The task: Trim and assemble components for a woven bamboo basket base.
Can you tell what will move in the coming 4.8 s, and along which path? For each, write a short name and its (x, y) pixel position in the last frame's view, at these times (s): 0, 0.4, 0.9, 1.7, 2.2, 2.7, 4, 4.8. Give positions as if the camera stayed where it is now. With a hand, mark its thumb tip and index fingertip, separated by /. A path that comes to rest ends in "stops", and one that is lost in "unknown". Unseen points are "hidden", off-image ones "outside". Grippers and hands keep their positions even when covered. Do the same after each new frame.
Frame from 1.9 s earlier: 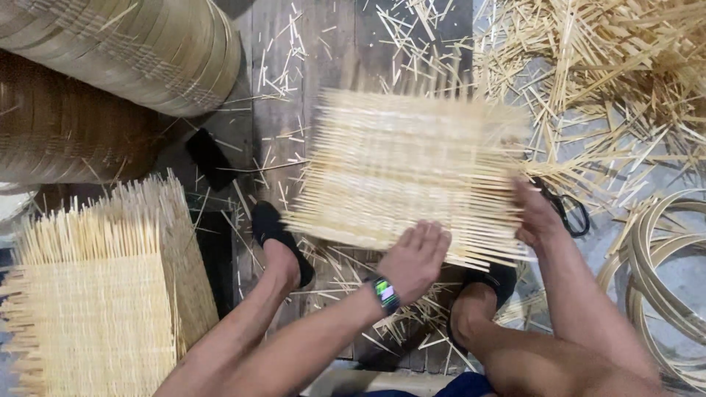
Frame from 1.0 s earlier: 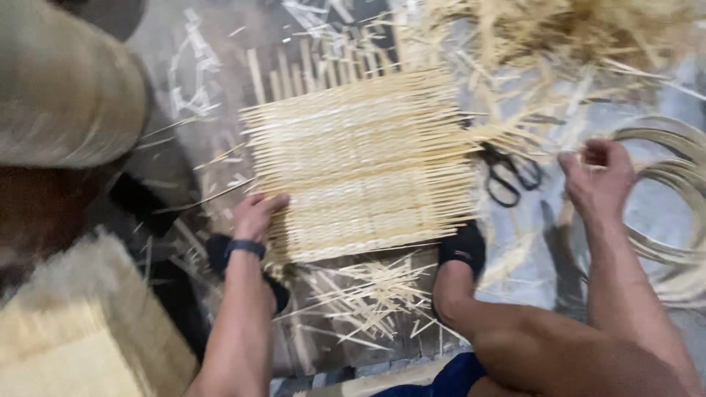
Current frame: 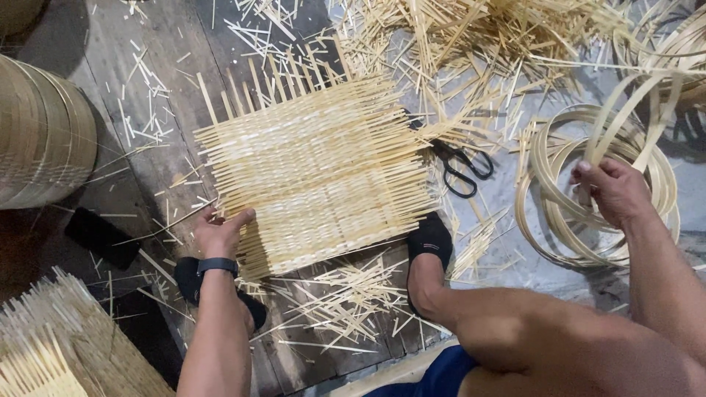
woven bamboo mat: (312, 174) (314, 172) (299, 164) stops
bamboo hoop: (631, 127) (646, 104) (411, 155) (304, 208) (371, 223) (273, 141) (305, 172) (310, 170)
left hand: (250, 212)/(214, 209) (250, 211)/(212, 209) (262, 152)/(284, 131) (202, 161)/(238, 160) (195, 154)/(259, 208) (140, 184)/(188, 180) (237, 207)/(232, 207) (247, 208)/(241, 203)
right hand: (577, 169)/(577, 171) (584, 158)/(591, 165) outside/(586, 50) (254, 150)/(284, 124) (273, 182)/(299, 161) (344, 31)/(343, 69) (369, 143)/(368, 126) (372, 140)/(377, 134)

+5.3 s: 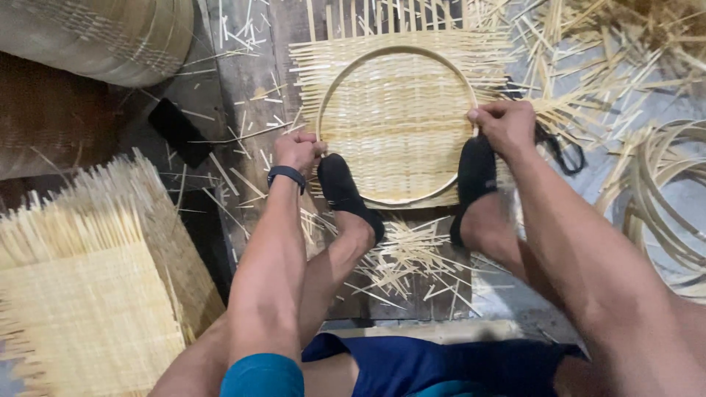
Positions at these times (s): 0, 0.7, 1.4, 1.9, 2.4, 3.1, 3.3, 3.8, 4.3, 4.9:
woven bamboo mat: (397, 119) (397, 119) (397, 119) (397, 119) (397, 119) (397, 119) (397, 119) (397, 119) (379, 118) (404, 105)
bamboo hoop: (397, 126) (398, 115) (400, 115) (398, 119) (391, 130) (395, 124) (393, 123) (379, 131) (374, 122) (399, 115)
left hand: (324, 147)/(318, 142) (381, 32)/(380, 37) (379, 44)/(378, 38) (386, 42)/(382, 41) (384, 48)/(371, 72) (326, 43)/(317, 41) (317, 78)/(319, 98) (303, 85)/(299, 100) (305, 114)/(295, 113) (279, 89)/(279, 93)
right hand: (473, 114)/(480, 111) (374, 195)/(373, 139) (372, 203)/(371, 149) (397, 106)/(397, 76) (420, 38)/(418, 48) (344, 40)/(353, 53) (324, 57)/(358, 64) (441, 53)/(447, 38) (451, 135)/(455, 131) (515, 77)/(474, 94)

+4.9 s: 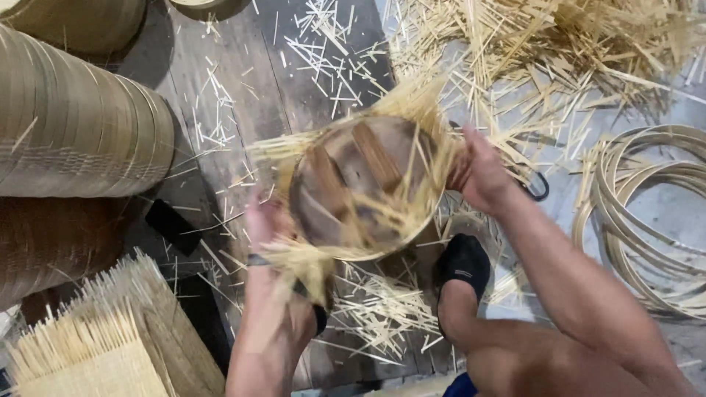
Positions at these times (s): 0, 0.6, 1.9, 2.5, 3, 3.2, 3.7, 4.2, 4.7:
woven bamboo mat: (364, 182) (362, 197) (371, 211) (372, 209) (379, 208) stops
bamboo hoop: (366, 187) (363, 200) (372, 210) (373, 208) (379, 206) stops
round wooden mold with handles: (362, 182) (363, 198) (371, 207) (373, 206) (379, 204) stops
large black scissors: (524, 176) (493, 177) (432, 163) (459, 178) (451, 173) (447, 165) (498, 176) (508, 174) (502, 179)
left hand: (256, 189)/(261, 187) (393, 188)/(321, 188) (398, 231)/(365, 165) (401, 232)/(371, 164) (407, 233)/(381, 161) (405, 235)/(382, 161) (500, 206)/(468, 190) (496, 195)/(492, 208) (499, 199)/(494, 204)
right hand: (461, 136)/(431, 154) (501, 198)/(513, 182) (447, 178)/(474, 165) (461, 201)/(494, 196) (464, 196)/(490, 188) (460, 180)/(485, 177) (493, 211)/(510, 195) (504, 206)/(535, 188) (502, 206)/(536, 188)

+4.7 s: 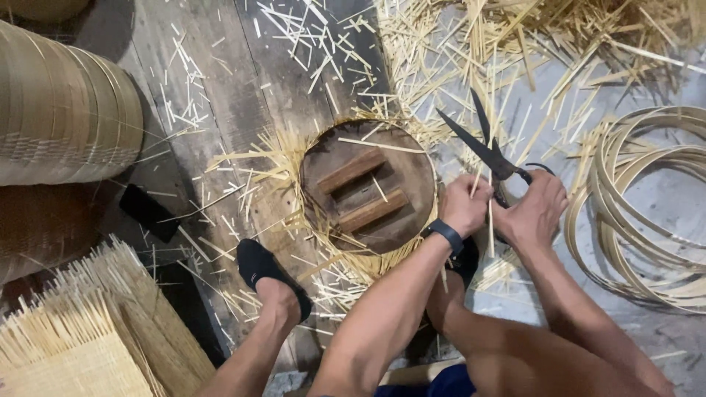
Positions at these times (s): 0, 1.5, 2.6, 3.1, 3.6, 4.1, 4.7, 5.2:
woven bamboo mat: (367, 190) (363, 190) (363, 190) (358, 192) (355, 193) (353, 186) (354, 192) (359, 191)
bamboo hoop: (368, 187) (367, 187) (365, 189) (360, 192) (357, 194) (355, 187) (355, 195) (361, 193)
round wooden mold with handles: (368, 186) (367, 185) (365, 188) (360, 192) (356, 194) (354, 186) (355, 194) (360, 192)
large black scissors: (496, 162) (419, 129) (433, 131) (434, 132) (427, 131) (428, 140) (423, 142) (427, 135)
left hand: (492, 184)/(487, 188) (397, 218)/(386, 210) (404, 207)/(355, 164) (387, 226)/(363, 166) (369, 228)/(367, 171) (368, 224)/(370, 178) (362, 234)/(374, 190) (359, 229)/(382, 202)
right hand: (495, 190)/(533, 172) (442, 155)/(468, 137) (460, 138)/(481, 140) (457, 144)/(474, 131) (446, 133)/(462, 133) (448, 164)/(471, 139) (439, 161)/(464, 136) (443, 156)/(467, 142)

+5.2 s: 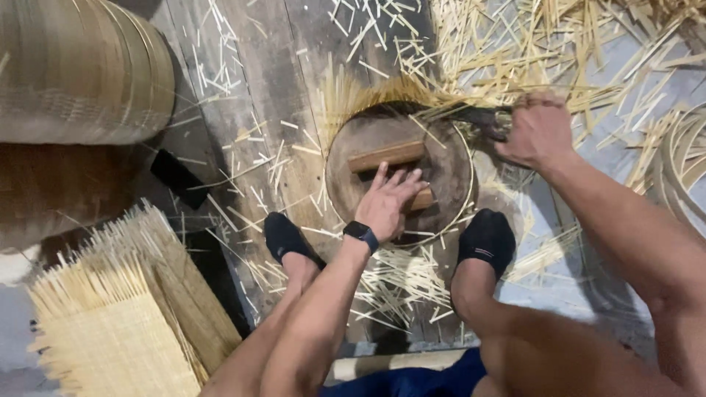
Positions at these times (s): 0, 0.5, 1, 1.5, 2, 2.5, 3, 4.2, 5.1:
bamboo hoop: (400, 174) (396, 176) (402, 177) (404, 175) (403, 178) (411, 186) (414, 192) (420, 191) (411, 191)
round wooden mold with handles: (399, 173) (396, 175) (402, 176) (404, 175) (402, 177) (410, 186) (414, 192) (420, 191) (411, 191)
large black scissors: (477, 117) (482, 121) (489, 126) (486, 118) (525, 110) (584, 135) (500, 156) (552, 110) (552, 110)
left hand: (396, 212)/(424, 185) (419, 153)/(351, 160) (442, 170)/(373, 143) (444, 189)/(385, 140) (438, 208)/(400, 143) (400, 202)/(382, 143) (399, 203)/(360, 175) (446, 118)/(423, 114) (347, 172)/(341, 176)
right hand: (493, 140)/(522, 127) (496, 142)/(524, 127) (496, 146)/(527, 134) (501, 142)/(524, 121) (537, 125)/(557, 119) (572, 166)/(596, 161) (513, 171)/(539, 163) (480, 169)/(490, 172) (477, 201)/(485, 201)

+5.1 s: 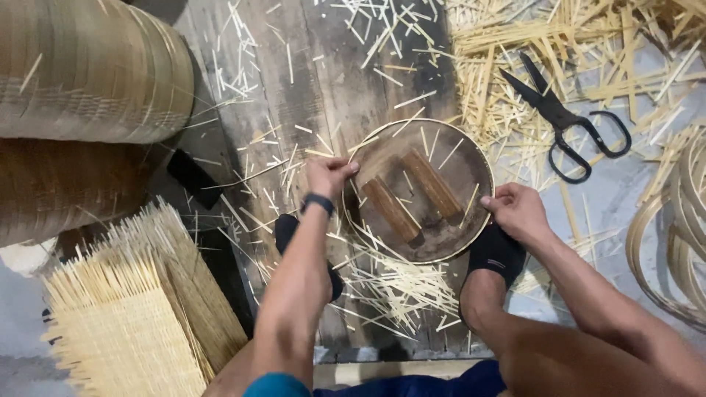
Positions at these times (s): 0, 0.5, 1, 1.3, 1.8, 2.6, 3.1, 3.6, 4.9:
woven bamboo mat: hidden hidden hidden (372, 134) (475, 136) (419, 107) hidden hidden hidden
bamboo hoop: (418, 191) (420, 187) (409, 177) (388, 142) (475, 144) (419, 107) hidden hidden hidden
round wooden mold with handles: (418, 191) (420, 187) (409, 177) (400, 145) (490, 170) (666, 165) (553, 183) (398, 169) hidden
woven bamboo mat: (119, 336) (119, 336) (119, 336) (119, 336) (119, 336) (119, 336) (119, 336) (119, 336) (370, 174)
left hand: (356, 169)/(349, 173) (380, 230)/(385, 234) (406, 238)/(400, 231) (367, 222)/(359, 205) (429, 210)/(414, 161) (383, 161)/(380, 144) (446, 154)/(453, 171) (325, 167)/(330, 163) (400, 238)/(410, 214)
right hand: (484, 204)/(492, 204) (477, 208)/(474, 207) (466, 202)/(481, 187) (397, 182)/(420, 147) (489, 175)/(454, 146) outside/(673, 192) (627, 225)/(578, 179) (460, 166)/(451, 171) (509, 136)/(475, 146)

